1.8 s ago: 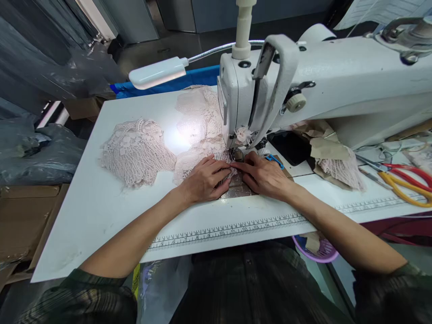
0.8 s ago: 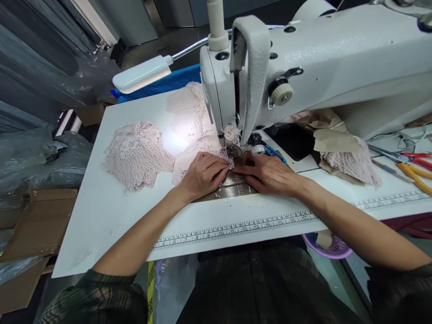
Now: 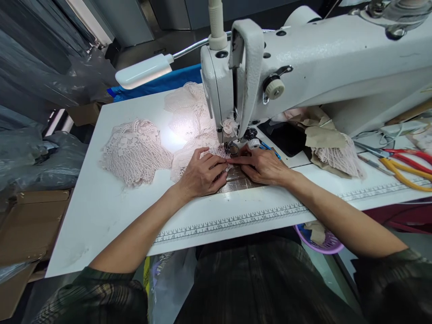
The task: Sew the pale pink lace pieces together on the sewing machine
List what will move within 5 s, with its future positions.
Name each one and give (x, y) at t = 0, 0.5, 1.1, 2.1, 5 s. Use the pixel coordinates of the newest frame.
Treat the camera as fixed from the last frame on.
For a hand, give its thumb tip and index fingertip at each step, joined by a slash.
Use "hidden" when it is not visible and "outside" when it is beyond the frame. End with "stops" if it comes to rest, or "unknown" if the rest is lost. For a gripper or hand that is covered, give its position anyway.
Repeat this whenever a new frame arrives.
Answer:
pale pink lace piece: (197, 153) (196, 153) (196, 148) (193, 142) (197, 135)
pale pink lace piece: (135, 151) (135, 151) (135, 151) (135, 151) (209, 195)
left hand: (226, 174)/(229, 170) (225, 174)/(229, 171) (225, 175)/(228, 165) (222, 173)/(226, 155) (216, 200)/(209, 197)
right hand: (243, 165)/(227, 161) (241, 166)/(229, 162) (237, 165)/(228, 156) (241, 154)/(245, 158) unknown

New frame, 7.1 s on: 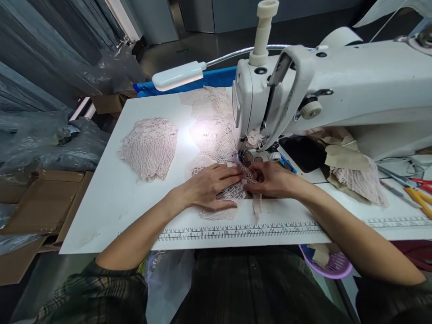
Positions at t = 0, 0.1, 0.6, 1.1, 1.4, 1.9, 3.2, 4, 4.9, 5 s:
left hand: (239, 205)/(244, 181) (243, 205)/(241, 175) (242, 221)/(239, 169) (240, 196)/(240, 190) (236, 192)/(240, 190) (237, 195)/(240, 194) (237, 193)/(242, 191) (235, 181)/(238, 171) stops
right hand: (245, 187)/(252, 182) (249, 184)/(255, 182) (253, 181)/(255, 179) (245, 192)/(241, 192) (249, 175)/(235, 167) (250, 174)/(237, 165) (255, 182)/(239, 179) stops

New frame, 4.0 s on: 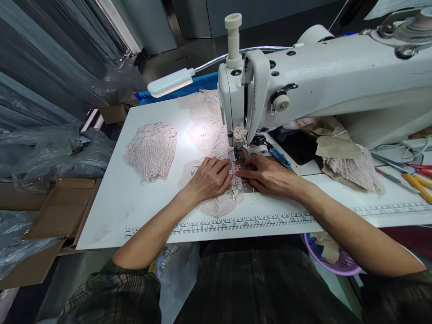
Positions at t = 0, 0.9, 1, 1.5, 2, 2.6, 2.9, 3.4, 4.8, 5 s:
pale pink lace piece: (213, 186) (213, 186) (213, 185) (210, 175) (210, 174) (210, 174) (209, 174) (209, 171) stops
left hand: (231, 177)/(234, 167) (232, 178)/(234, 166) (233, 177)/(234, 165) (231, 174)/(235, 161) (231, 174)/(235, 162) (232, 172)/(236, 161) (232, 172)/(236, 161) (233, 166)/(234, 153) (234, 175)/(236, 175) (236, 177)/(236, 179)
right hand: (248, 179)/(235, 177) (248, 178)/(236, 177) (247, 178)/(235, 176) (247, 176)/(235, 174) (247, 176)/(234, 174) (245, 176)/(235, 173) (246, 175)/(234, 172) (245, 172)/(234, 163) (248, 168)/(238, 161) (248, 171)/(236, 164)

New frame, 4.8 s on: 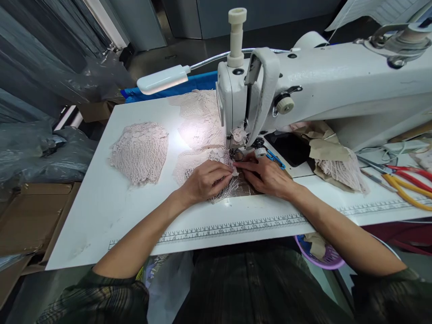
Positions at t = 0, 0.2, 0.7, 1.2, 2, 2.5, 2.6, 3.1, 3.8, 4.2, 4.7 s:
left hand: (231, 178)/(233, 178) (233, 181)/(233, 182) (232, 183)/(232, 185) (232, 188)/(233, 187) (230, 195)/(232, 188) (231, 188)/(232, 182) (232, 185)/(232, 181) (228, 182)/(233, 179) (234, 177)/(233, 178) (228, 164)/(228, 165) (234, 176)/(233, 177)
right hand: (245, 171)/(234, 164) (244, 174)/(232, 167) (246, 172)/(233, 165) (245, 176)/(231, 173) (245, 178)/(231, 174) (242, 174)/(231, 166) (241, 173)/(231, 165) (253, 164)/(243, 159) (253, 165)/(244, 163) (245, 176)/(231, 168) (249, 180)/(233, 177)

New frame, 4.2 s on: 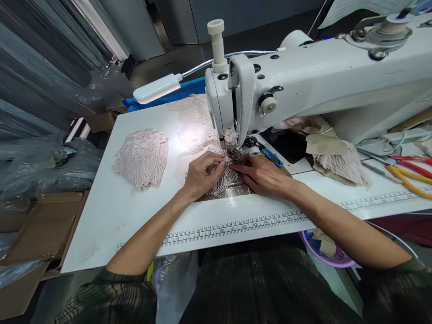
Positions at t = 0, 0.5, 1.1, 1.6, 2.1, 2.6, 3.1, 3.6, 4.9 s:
pale pink lace piece: (205, 168) (203, 166) (203, 168) (201, 167) (200, 162) (200, 159) (199, 154) (198, 152) (201, 145)
left hand: (225, 164)/(225, 166) (232, 175)/(232, 177) (232, 183)/(233, 181) (232, 184)/(233, 179) (230, 180)/(232, 171) (229, 178)/(230, 167) (229, 176)/(230, 162) (230, 175)/(230, 160) (151, 168)/(152, 167)
right hand: (243, 175)/(229, 168) (248, 179)/(232, 177) (246, 173)/(231, 167) (246, 174)/(230, 169) (240, 170)/(230, 162) (243, 171)/(231, 164) (243, 170)/(234, 162) (241, 163)/(243, 158) (245, 171)/(242, 159)

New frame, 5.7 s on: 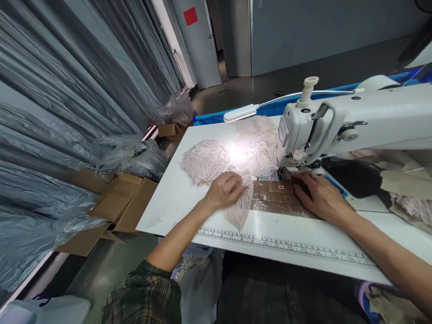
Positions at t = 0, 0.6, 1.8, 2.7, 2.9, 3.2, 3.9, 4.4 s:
pale pink lace piece: (238, 198) (238, 197) (262, 213) (268, 215) (261, 210) (259, 199) (256, 192) (255, 189)
left hand: (247, 189)/(242, 186) (239, 180)/(239, 178) (277, 201)/(281, 197) (269, 187)/(264, 193) (274, 187)/(267, 186) (275, 170)/(271, 168) (277, 221)/(272, 213) (272, 197)/(270, 196)
right hand: (296, 187)/(292, 177) (297, 190)/(287, 185) (304, 185)/(293, 180) (272, 216)/(273, 218) (263, 225)/(267, 223) (296, 222)/(291, 222) (288, 199)/(274, 194) (297, 224)/(278, 218)

